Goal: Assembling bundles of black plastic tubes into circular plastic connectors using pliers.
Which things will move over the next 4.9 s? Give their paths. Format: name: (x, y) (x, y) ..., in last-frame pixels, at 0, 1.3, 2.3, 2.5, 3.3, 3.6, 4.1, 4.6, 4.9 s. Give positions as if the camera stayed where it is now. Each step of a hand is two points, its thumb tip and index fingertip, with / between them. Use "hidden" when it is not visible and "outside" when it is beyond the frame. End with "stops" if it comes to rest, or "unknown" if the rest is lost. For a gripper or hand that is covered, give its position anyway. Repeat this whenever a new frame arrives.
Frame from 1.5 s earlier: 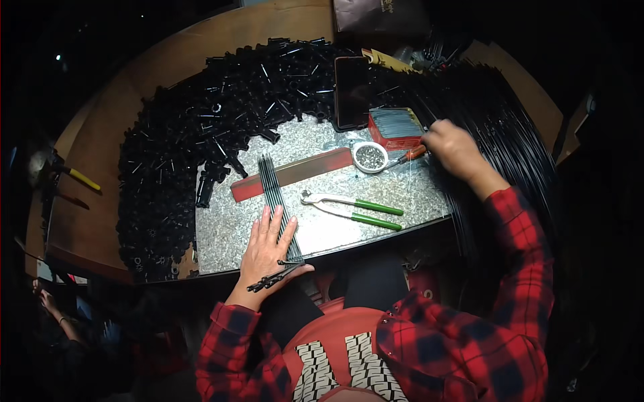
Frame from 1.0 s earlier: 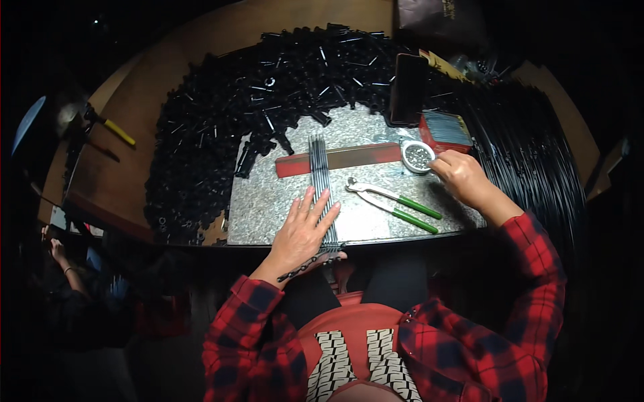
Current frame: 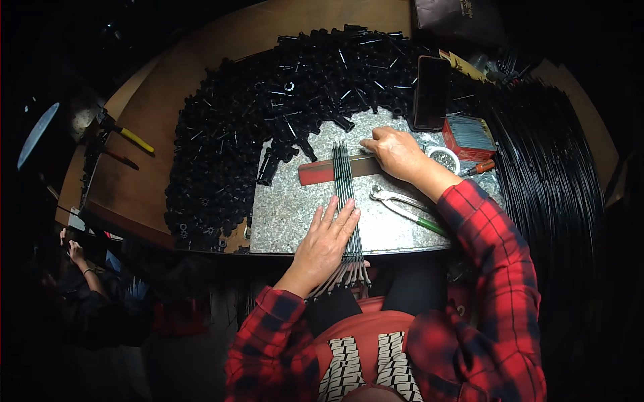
right hand: (376, 149)/(370, 146) (369, 143)/(366, 141) (357, 145)/(351, 141) (409, 124)/(403, 119) (480, 127)/(480, 125) (409, 138)/(395, 128) (380, 145)/(367, 138) (376, 144)/(362, 137) (370, 144)/(362, 139)

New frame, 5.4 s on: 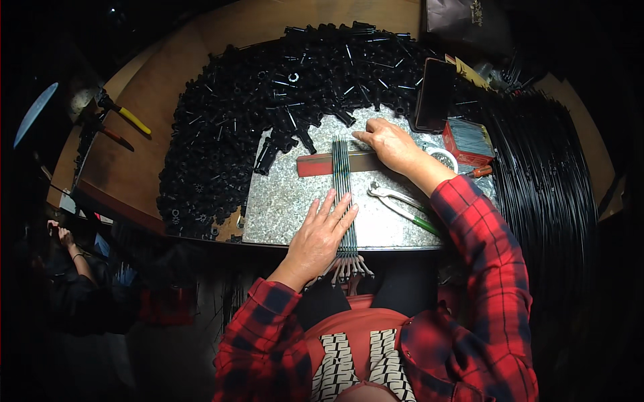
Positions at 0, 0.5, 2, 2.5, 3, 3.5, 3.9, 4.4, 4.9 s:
bundle of black umbrella ribs: (343, 199) hidden (343, 199) (334, 220) (340, 221) (338, 225) (338, 222) (337, 218) (341, 217)
thin silver wire: hidden hidden hidden hidden (393, 242) (392, 244) (390, 246) (402, 253) (401, 255)
right hand: (374, 141)/(357, 132) (367, 139)/(351, 131) (476, 136)/(474, 135) (458, 144)/(460, 142) (433, 245)/(416, 241) (430, 247)/(411, 243) (435, 249)/(410, 243) (438, 256)/(426, 250) (433, 254)/(418, 248)

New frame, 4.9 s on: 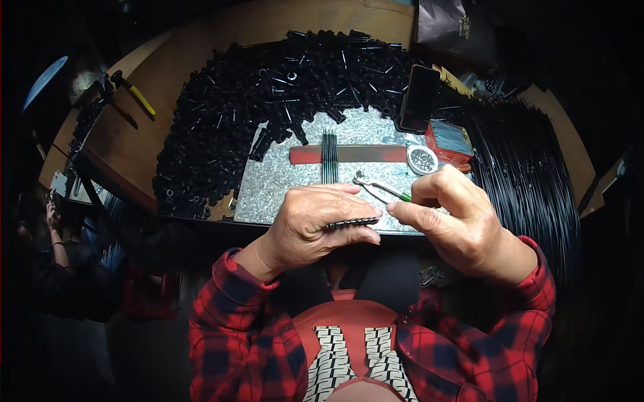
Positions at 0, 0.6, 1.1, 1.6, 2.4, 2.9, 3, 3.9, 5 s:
bundle of black umbrella ribs: (330, 183) (325, 194) (360, 219) (331, 201) (350, 196) (397, 184) (372, 207) hidden (358, 227)
thin silver wire: (382, 213) (330, 232) (403, 115) hidden hidden hidden hidden hidden hidden
left hand: (374, 243)/(375, 216) (376, 254)/(375, 224) (353, 247)/(359, 202) (337, 163)/(340, 170) (331, 219)/(350, 221) (301, 234)/(306, 230) (298, 226)/(303, 222) (398, 235)/(405, 189) (235, 138)/(230, 130)
right hand: (411, 215)/(397, 203) (369, 241)/(349, 211) (452, 134)/(434, 133) (515, 25)/outside (412, 163)/(390, 169) (369, 211)/(369, 215) (348, 232)/(356, 235) (362, 246)/(353, 241) (349, 223)/(351, 230)

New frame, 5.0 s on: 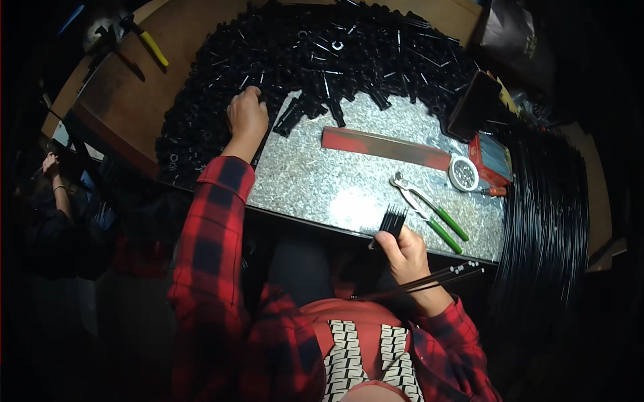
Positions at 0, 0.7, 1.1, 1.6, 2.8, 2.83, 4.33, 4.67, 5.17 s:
bundle of black umbrella ribs: (388, 236) (381, 235) (376, 234) (375, 235) (377, 233) (377, 233) (361, 247) stops
black plastic notched cap with stem: hidden (352, 185) (361, 189) (369, 193) (371, 196) (371, 196) (352, 200) stops
thin silver wire: hidden (386, 207) (379, 208) (376, 208) (380, 209) (380, 209) (361, 212) stops
left hand: (263, 102)/(259, 92) (351, 181)/(358, 165) (359, 185)/(367, 167) (366, 188)/(373, 171) (370, 213)/(378, 194) (369, 213)/(377, 194) (340, 208)/(359, 204) stops
right hand: (381, 231)/(380, 237) (376, 229)/(371, 239) (370, 231)/(368, 241) (369, 230)/(365, 239) (367, 235)/(365, 227) (367, 235)/(365, 227) (354, 238)/(361, 249) stops

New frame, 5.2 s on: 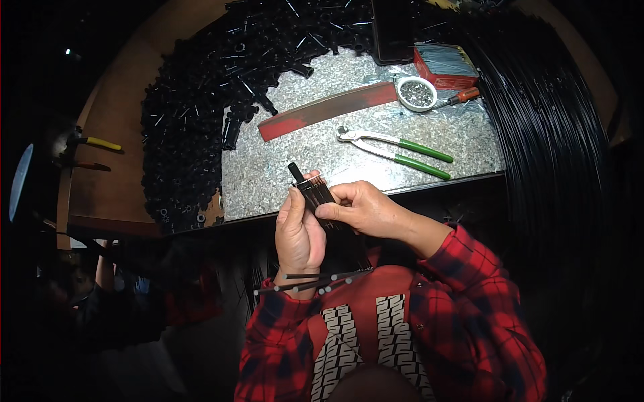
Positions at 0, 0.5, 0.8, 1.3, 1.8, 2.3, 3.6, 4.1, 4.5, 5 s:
bundle of black umbrella ribs: (327, 215) (327, 216) (331, 215) (332, 216) (325, 214) (329, 212) (341, 237) (355, 243) (356, 242) (343, 240)
black plastic tube runner: (302, 70) (302, 70) (302, 70) (302, 70) (302, 70) (302, 71) (300, 168) (318, 156) (323, 157) (313, 167)
black plastic notched cap with stem: (298, 176) (297, 179) (301, 177) (309, 176) (313, 172) (318, 167) (325, 187) hidden hidden hidden
thin silver wire: (315, 182) (316, 183) (321, 180) (328, 169) hidden hidden hidden hidden hidden hidden
left hand: (288, 189)/(307, 175) (288, 194)/(307, 178) (291, 190)/(313, 174) (295, 190)/(320, 174) (298, 187)/(320, 168) (304, 183)/(330, 163) (314, 190)/(349, 184) (322, 185)/(350, 179) (328, 184)/(351, 192) (311, 195)/(336, 176)
right hand: (319, 210)/(336, 218) (321, 209)/(335, 220) (321, 206)/(339, 220) (325, 202)/(335, 210) (345, 147)/(350, 141) (311, 75)/(298, 59) (312, 175)/(298, 138) (334, 191)/(319, 140) (352, 190)/(332, 165) (326, 207)/(325, 182)

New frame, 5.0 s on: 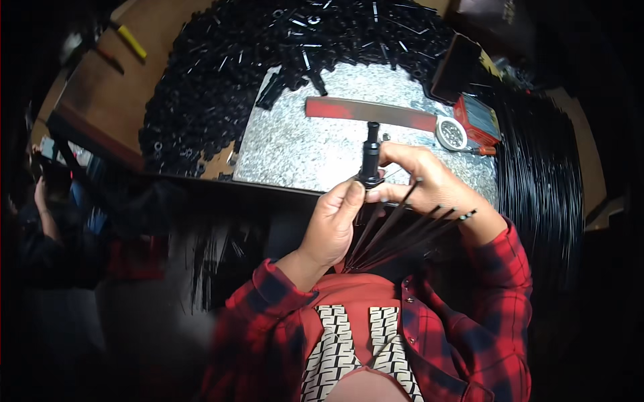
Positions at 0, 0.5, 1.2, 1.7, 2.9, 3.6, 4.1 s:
bundle of black umbrella ribs: (370, 236) (364, 234) (342, 205) (336, 213) (335, 212) (334, 216) (329, 213)
black plastic tube runner: (370, 158) (360, 158) (328, 153) (323, 147) (324, 147) (321, 152) (316, 147)
thin silver wire: (392, 173) (380, 179) (362, 175) (350, 172) (355, 173) (351, 177) (346, 165)
left hand: (353, 183)/(377, 176) (341, 183)/(366, 176) (327, 177)/(346, 162) (317, 183)/(337, 161) (324, 176)/(347, 164) (319, 177)/(343, 165) (308, 168)/(331, 153)
right hand: (369, 200)/(372, 176) (363, 199)/(369, 179) (346, 192)/(349, 202) (344, 192)/(350, 204) (347, 189)/(349, 209) (349, 191)/(351, 212) (338, 189)/(346, 207)

